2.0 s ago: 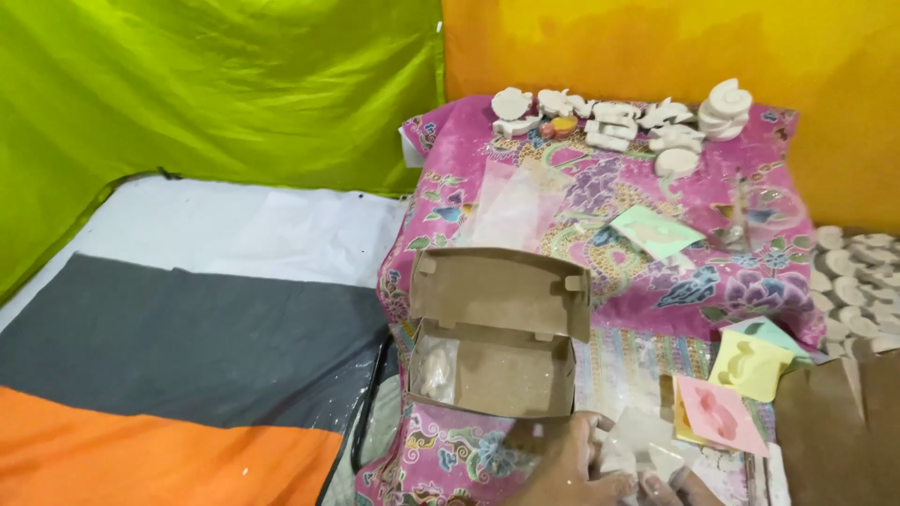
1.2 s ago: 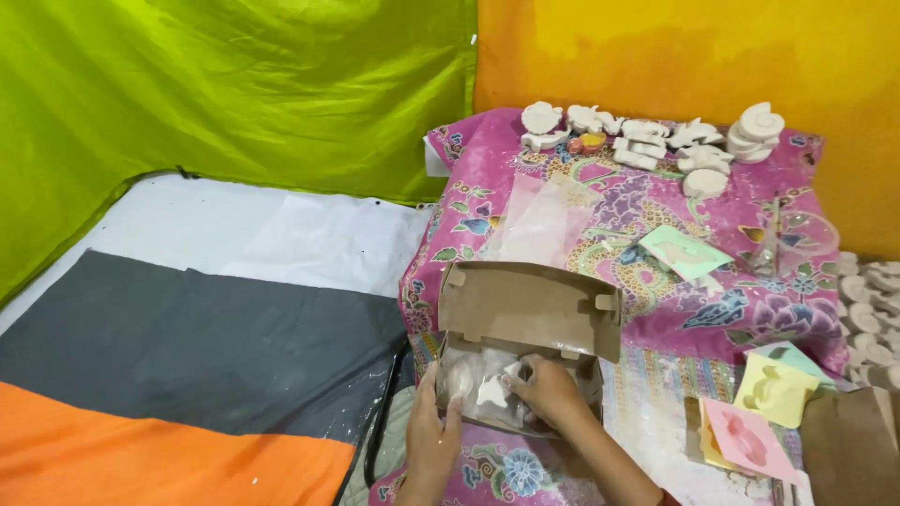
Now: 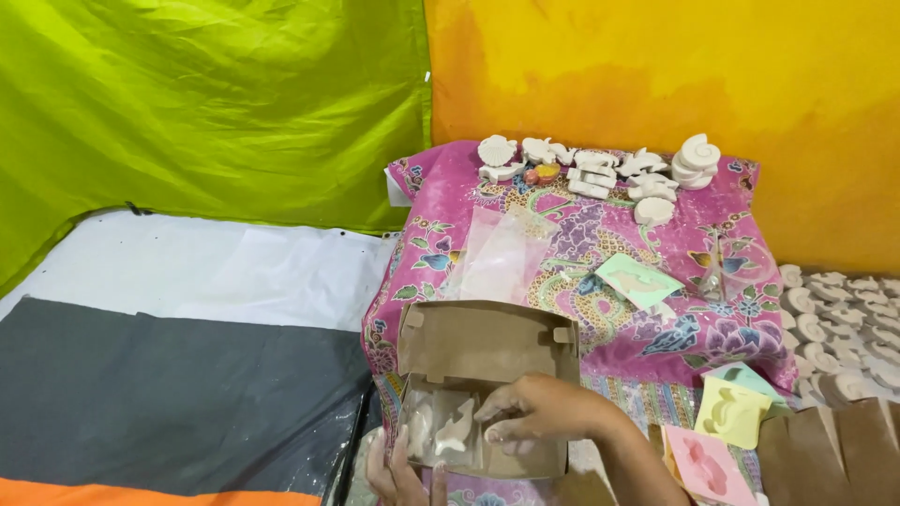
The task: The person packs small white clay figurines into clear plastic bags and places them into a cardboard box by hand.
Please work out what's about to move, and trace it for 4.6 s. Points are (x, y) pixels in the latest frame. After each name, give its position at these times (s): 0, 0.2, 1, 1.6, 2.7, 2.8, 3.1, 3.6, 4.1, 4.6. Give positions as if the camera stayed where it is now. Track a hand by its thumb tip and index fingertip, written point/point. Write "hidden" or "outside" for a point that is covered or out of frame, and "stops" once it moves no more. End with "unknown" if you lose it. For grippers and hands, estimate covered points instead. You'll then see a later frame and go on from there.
clear plastic bag with white figurine: (454, 429) (454, 429) (454, 429) (470, 417) (524, 419) (541, 427) (610, 452) (698, 505) outside outside
left hand: (440, 464)/(403, 433) (456, 476)/(460, 460) (489, 465)/(459, 454) (431, 455)/(426, 437) (501, 451)/(495, 420) (515, 469)/(521, 433) (553, 459)/(549, 426) outside/(673, 489) (641, 484)/(665, 467) outside
right hand: (489, 435)/(477, 424) (567, 367)/(556, 381) (511, 426)/(495, 418) (484, 441)/(477, 409) (529, 399)/(532, 340) (548, 412)/(554, 342) (664, 459)/(690, 386) outside/(738, 495) (695, 497)/(703, 464) outside

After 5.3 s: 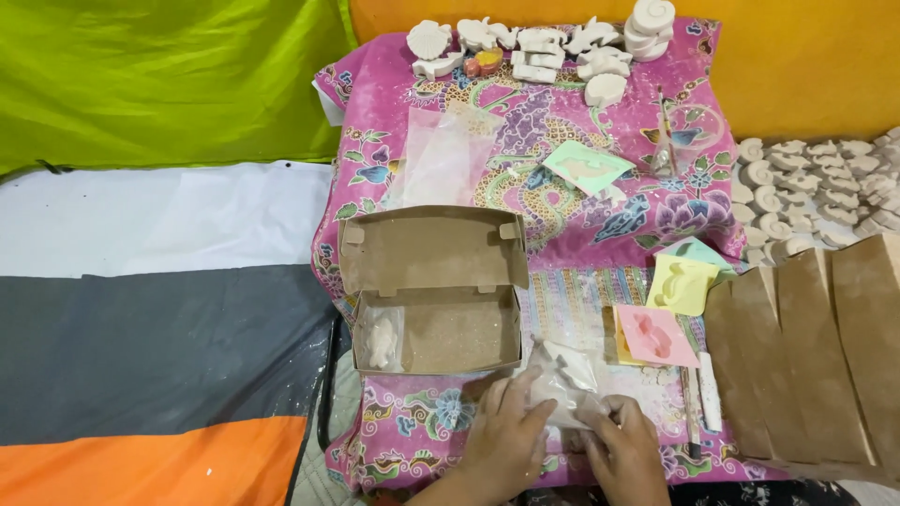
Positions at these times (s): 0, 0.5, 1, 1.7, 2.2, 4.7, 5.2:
clear plastic bag with white figurine: (562, 379) (581, 391) (591, 369) (577, 384) (507, 338) hidden hidden
white spiral shell figurine: (652, 13) (652, 13) (652, 13) (652, 13) (652, 13) (652, 13) outside
left hand: (541, 435)/(551, 404) (557, 414)/(577, 383) (571, 406)/(582, 385) (579, 410)/(577, 368) (486, 370)/(471, 343) unknown
right hand: (587, 436)/(577, 410) (592, 393)/(597, 385) (590, 374)/(593, 367) (587, 417)/(575, 373) (519, 349)/(519, 332) (659, 2)/outside (676, 4)/outside

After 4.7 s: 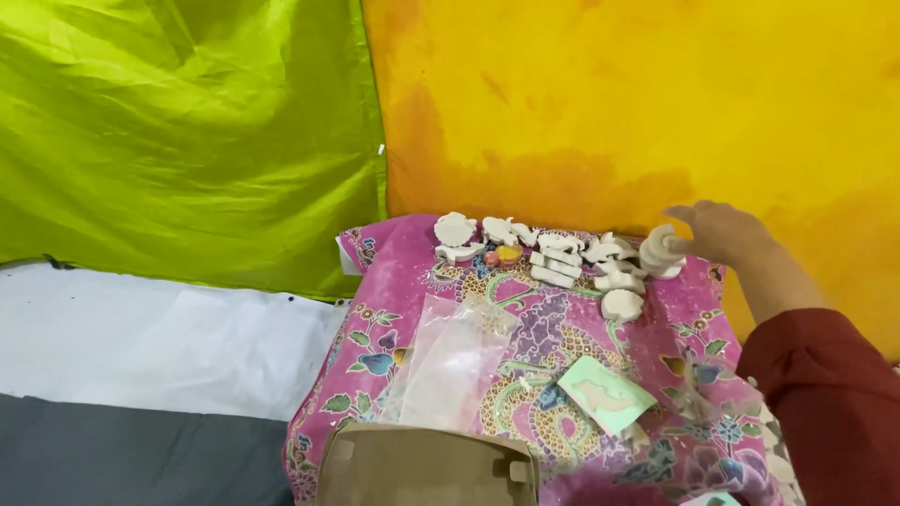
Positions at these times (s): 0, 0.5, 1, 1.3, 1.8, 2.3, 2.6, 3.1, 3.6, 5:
white spiral shell figurine: (664, 242) (672, 232) (851, 396) outside outside outside outside outside outside outside
right hand: (671, 245)/(669, 212) (687, 251)/(664, 214) (734, 437)/(781, 369) outside outside outside outside outside outside outside

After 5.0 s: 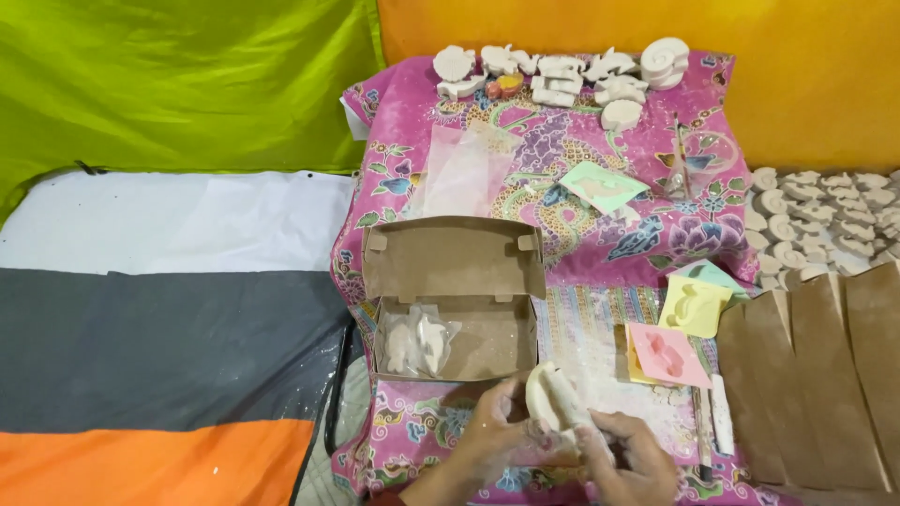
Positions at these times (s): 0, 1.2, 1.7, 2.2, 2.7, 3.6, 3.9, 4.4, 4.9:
white spiral shell figurine: (544, 398) (535, 407) (536, 409) (533, 404) (530, 384) (523, 395) (522, 393) (522, 390) (514, 380)
white rolled sandpaper: (567, 401) (579, 388) (569, 384) (552, 386) (522, 399) (533, 375) (538, 381) (550, 350) (514, 382)
left hand: (559, 435)/(544, 380) (530, 385)/(549, 383) (533, 383)/(548, 383) (534, 375)/(558, 387) (513, 362)/(554, 368) (506, 362)/(550, 356) (505, 358)/(540, 355) (500, 361)/(541, 354) (492, 353)/(540, 347)
right hand: (585, 427)/(594, 412) (581, 416)/(589, 403) (578, 413)/(589, 396) (565, 413)/(573, 395) (543, 422)/(550, 404) (541, 400)/(549, 391) (550, 401)/(557, 391) (552, 381)/(562, 372) (538, 402)/(543, 394)

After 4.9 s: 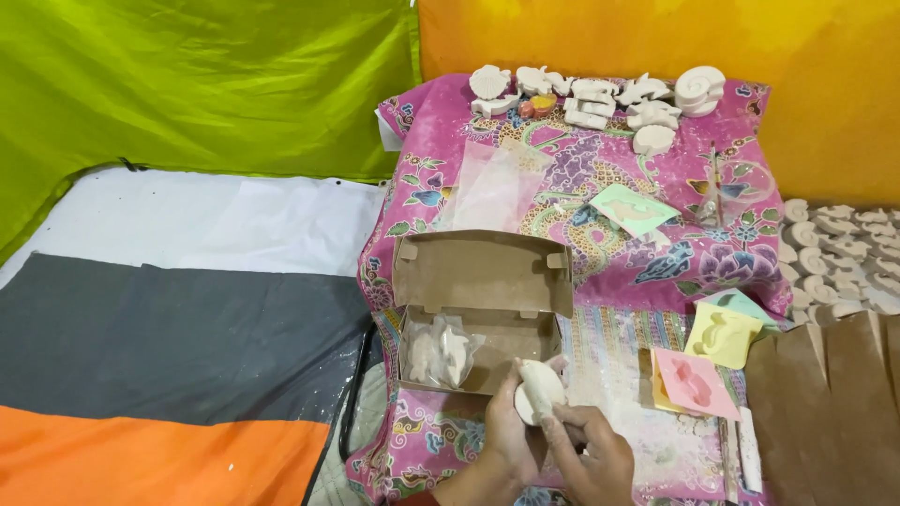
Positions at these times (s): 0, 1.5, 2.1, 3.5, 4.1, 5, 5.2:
white spiral shell figurine: (537, 395) (555, 403) (553, 397) (549, 399) (549, 392) (548, 409) (550, 400)
white rolled sandpaper: (539, 396) (587, 379) (593, 382) (597, 389) (588, 392) (568, 386) (522, 411)
left hand: (517, 366)/(565, 363) (538, 367)/(576, 369) (553, 375)/(568, 376) (577, 411)/(542, 391) (557, 402)/(509, 364) (526, 361)/(580, 369) (530, 359)/(582, 369)
right hand: (560, 419)/(565, 411) (589, 408)/(594, 397) (604, 406)/(606, 397) (612, 405)/(605, 404) (604, 409)/(599, 406) (572, 412)/(573, 404) (544, 435)/(546, 421)

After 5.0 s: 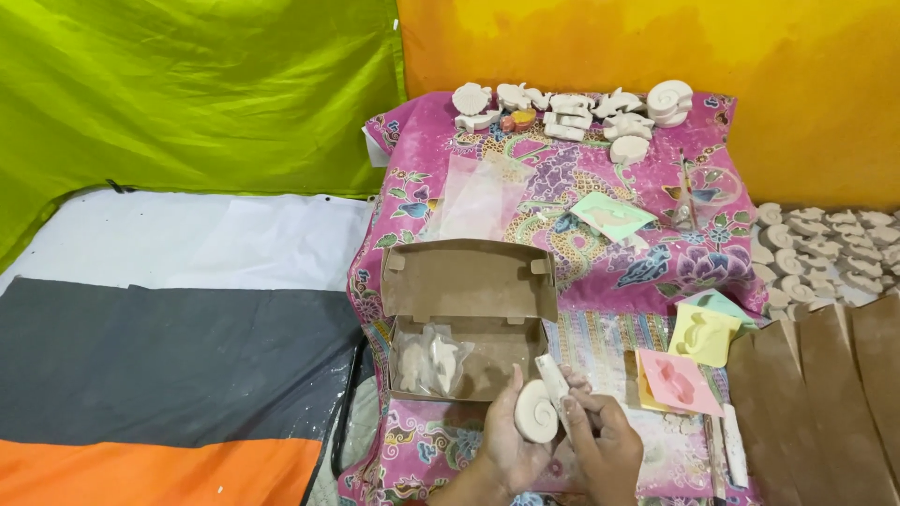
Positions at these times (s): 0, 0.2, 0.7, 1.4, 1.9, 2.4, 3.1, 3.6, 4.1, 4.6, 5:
white spiral shell figurine: (537, 410) (539, 402) (543, 416) (545, 415) (561, 416) (554, 418) (552, 418) (551, 419) (549, 412) (545, 395) (542, 395)
white rolled sandpaper: (557, 388) (513, 414) (535, 408) (532, 407) (593, 385) (568, 395) (546, 402) (546, 400) (559, 397) (575, 385) (573, 396)
left hand: (515, 363)/(568, 370) (518, 362)/(570, 370) (531, 374)/(579, 380) (536, 374)/(582, 383) (554, 385)/(570, 383) (533, 375)/(563, 381) (508, 372)/(562, 371) (519, 376)/(562, 374) (526, 375)/(565, 371) (514, 362)/(553, 355) (511, 358)/(550, 351)
right hand: (562, 413)/(562, 406) (535, 437)/(536, 423) (561, 422)/(565, 410) (557, 427)/(560, 412) (615, 398)/(612, 392) (589, 415)/(589, 404) (565, 421)/(563, 411) (567, 422)/(569, 407) (573, 419)/(580, 404) (585, 414)/(594, 398) (590, 418)/(597, 403)

